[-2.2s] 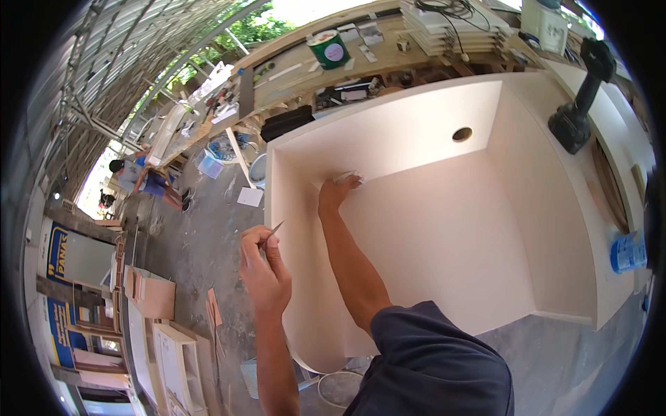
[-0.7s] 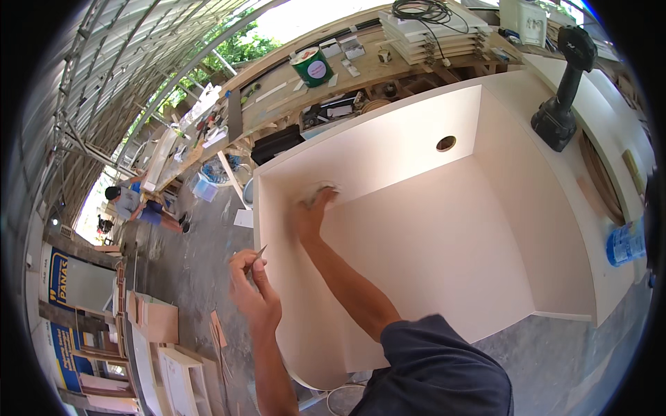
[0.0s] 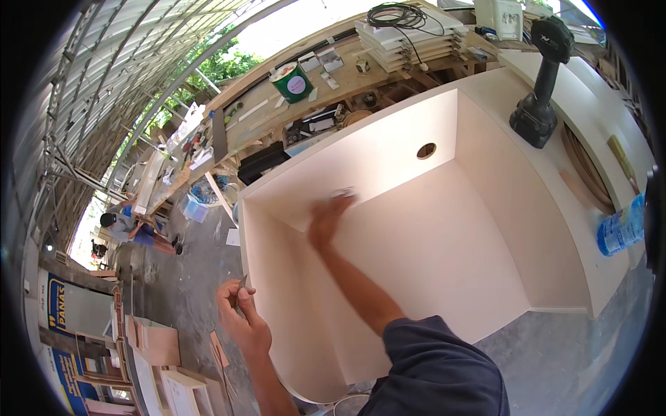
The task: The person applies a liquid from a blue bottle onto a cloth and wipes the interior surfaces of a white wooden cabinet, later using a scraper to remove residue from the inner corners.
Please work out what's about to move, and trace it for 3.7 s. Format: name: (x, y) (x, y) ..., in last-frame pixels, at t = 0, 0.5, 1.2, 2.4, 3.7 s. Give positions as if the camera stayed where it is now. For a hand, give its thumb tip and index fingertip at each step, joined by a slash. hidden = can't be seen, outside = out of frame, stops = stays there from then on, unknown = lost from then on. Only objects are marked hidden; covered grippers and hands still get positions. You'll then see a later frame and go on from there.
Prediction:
white cloth: (341, 196) (354, 172) (279, 176) (382, 113) (277, 364)
small metal scraper blade: (242, 283) (246, 278) (247, 274) (226, 289) hidden
left hand: (241, 290)/(240, 289) (245, 284)/(243, 283) (244, 285)/(241, 285) (221, 292)/(220, 289) outside
right hand: (322, 200)/(353, 193) (311, 190)/(331, 168) (279, 202)/(272, 182) (365, 131)/(373, 110) (298, 379)/(279, 372)

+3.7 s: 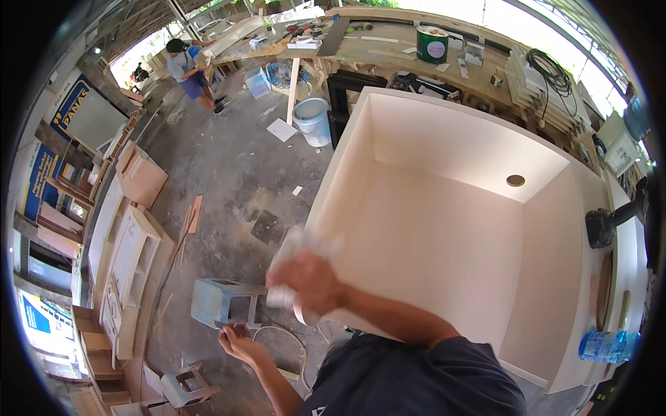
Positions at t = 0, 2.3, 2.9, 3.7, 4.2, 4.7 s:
white cloth: (302, 255) (388, 177) (376, 306) (494, 292) stops
small metal scraper blade: hidden (217, 309) (214, 295) (410, 245) (421, 178) (386, 156)
left hand: (222, 325)/(226, 324) (207, 335)/(209, 330) (219, 304)/(219, 294) (411, 249)/(408, 249) (348, 261)/(332, 246) (312, 247)/(295, 238)
right hand: (295, 284)/(282, 265) (364, 167)/(351, 170) (383, 305)/(380, 303) (421, 266)/(425, 250) (430, 185)/(421, 181) (397, 159)/(394, 159)

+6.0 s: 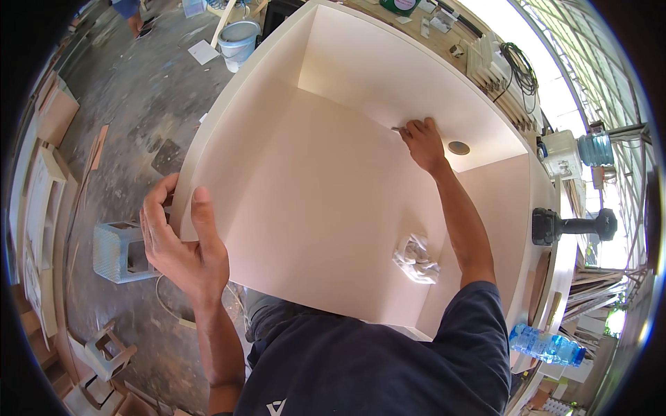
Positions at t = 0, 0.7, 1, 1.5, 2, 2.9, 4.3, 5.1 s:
small metal scraper blade: (396, 129) (448, 162) (383, 117) (307, 87) (366, 113) (322, 86) (439, 179) (414, 156)
left hand: (197, 188)/(178, 178) (204, 190)/(185, 179) (217, 192)/(188, 177) (218, 194)/(188, 176) (216, 197)/(185, 179) (218, 196)/(187, 178) (208, 202)/(182, 181) (213, 212)/(181, 179)
right hand: (409, 137)/(405, 134) (453, 163)/(454, 158) (400, 126)/(388, 118) (319, 90)/(315, 89) (378, 119)/(375, 117) (336, 93)/(329, 90) (440, 183)/(444, 181) (410, 155)/(410, 161)

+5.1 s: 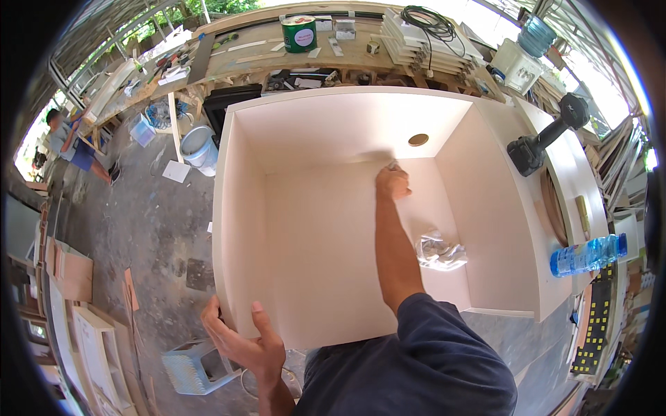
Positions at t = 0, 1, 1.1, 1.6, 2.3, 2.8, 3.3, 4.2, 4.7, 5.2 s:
small metal scraper blade: (392, 165) (303, 175) (291, 176) (282, 178) (279, 204) (288, 314) (298, 342) (274, 172) (276, 173) (275, 192)
right hand: (389, 167)/(392, 171) (297, 184)/(302, 180) (287, 187)/(288, 184) (287, 186)/(281, 178) (290, 208)/(281, 206) (300, 322)/(288, 317) (307, 349)/(297, 344) (277, 175)/(275, 173) (277, 175)/(274, 173) (278, 198)/(277, 200)

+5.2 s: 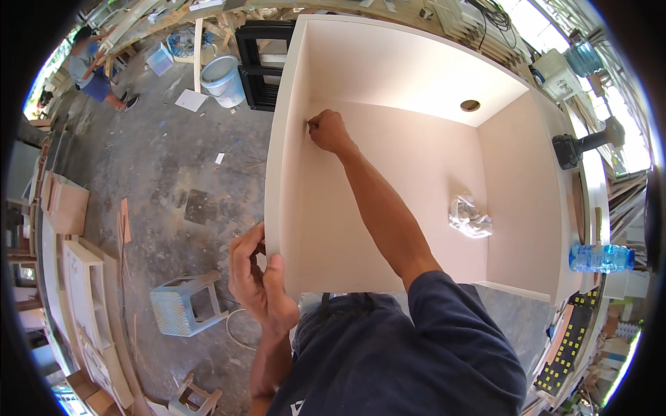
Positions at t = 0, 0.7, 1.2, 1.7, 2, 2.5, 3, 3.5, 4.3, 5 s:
small metal scraper blade: (311, 123) (304, 203) (302, 287) (342, 174) (319, 117) (314, 127) (320, 139) (315, 151) (309, 134) (313, 139)
right hand: (314, 129)/(312, 131) (309, 212)/(309, 215) (307, 299)/(303, 293) (346, 183)/(344, 173) (323, 123)/(319, 117) (324, 135)/(317, 135) (328, 147)/(319, 143) (325, 160)/(315, 157) (313, 141)/(311, 148) (319, 145)/(317, 152)

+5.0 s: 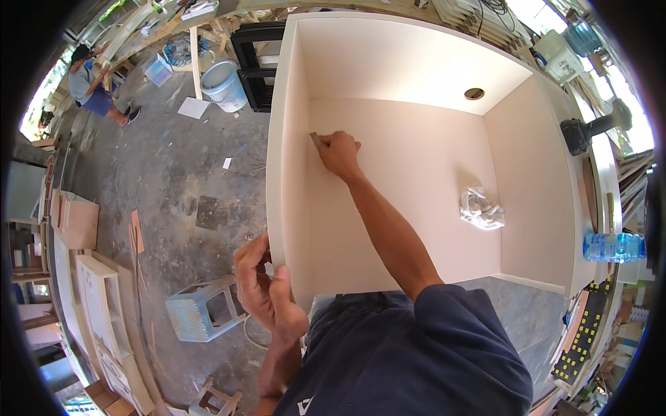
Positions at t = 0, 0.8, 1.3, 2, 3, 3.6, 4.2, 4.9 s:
small metal scraper blade: (315, 139) (318, 153) (316, 150) (315, 162) (310, 169) (320, 149) (316, 146) (311, 198)
left hand: (280, 272)/(265, 236) (272, 275)/(259, 239) (274, 273)/(261, 239) (271, 273)/(259, 240) (275, 271)/(265, 236) (278, 269)/(268, 235) (275, 268)/(265, 235) (266, 272)/(254, 239)
right hand: (322, 145)/(321, 153) (328, 158)/(318, 156) (329, 156)/(321, 153) (326, 164)/(319, 164) (319, 163)/(326, 174) (326, 155)/(324, 159) (324, 153)/(321, 152) (319, 202)/(320, 209)

